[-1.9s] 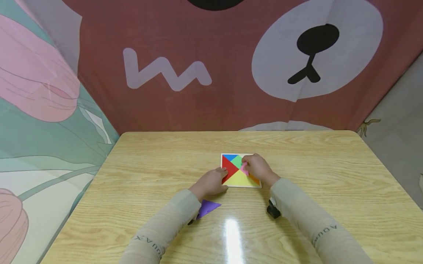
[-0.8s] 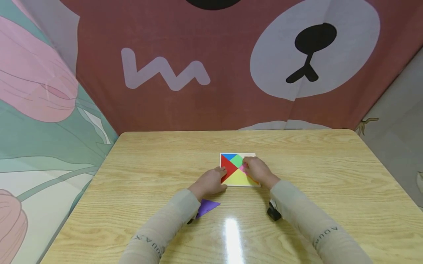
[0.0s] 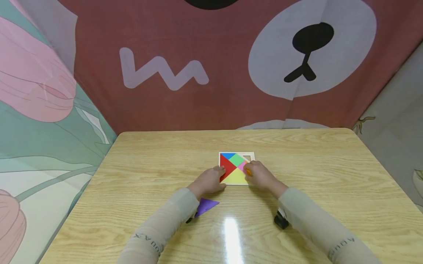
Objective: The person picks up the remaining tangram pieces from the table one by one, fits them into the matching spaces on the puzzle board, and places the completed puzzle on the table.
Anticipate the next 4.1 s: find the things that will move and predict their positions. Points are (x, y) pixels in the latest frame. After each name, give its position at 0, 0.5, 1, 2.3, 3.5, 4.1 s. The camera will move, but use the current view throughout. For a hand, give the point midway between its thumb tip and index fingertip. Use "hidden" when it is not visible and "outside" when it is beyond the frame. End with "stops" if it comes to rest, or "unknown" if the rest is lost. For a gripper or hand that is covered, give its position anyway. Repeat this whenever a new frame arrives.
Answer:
right hand: (247, 175) (244, 183) (242, 190) (227, 213) (226, 216) (227, 216)

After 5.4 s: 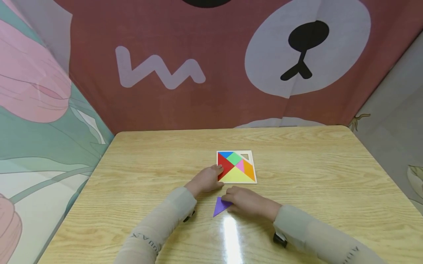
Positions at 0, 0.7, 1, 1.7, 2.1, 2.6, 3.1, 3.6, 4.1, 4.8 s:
purple triangular tangram piece: (221, 205) (223, 205) (228, 205) (237, 204) (241, 192) (245, 180) (247, 165) (250, 157) (248, 155) (247, 154)
right hand: (225, 207) (227, 205) (232, 205) (240, 198) (245, 188) (250, 175) (253, 161) (256, 154) (255, 152) (253, 151)

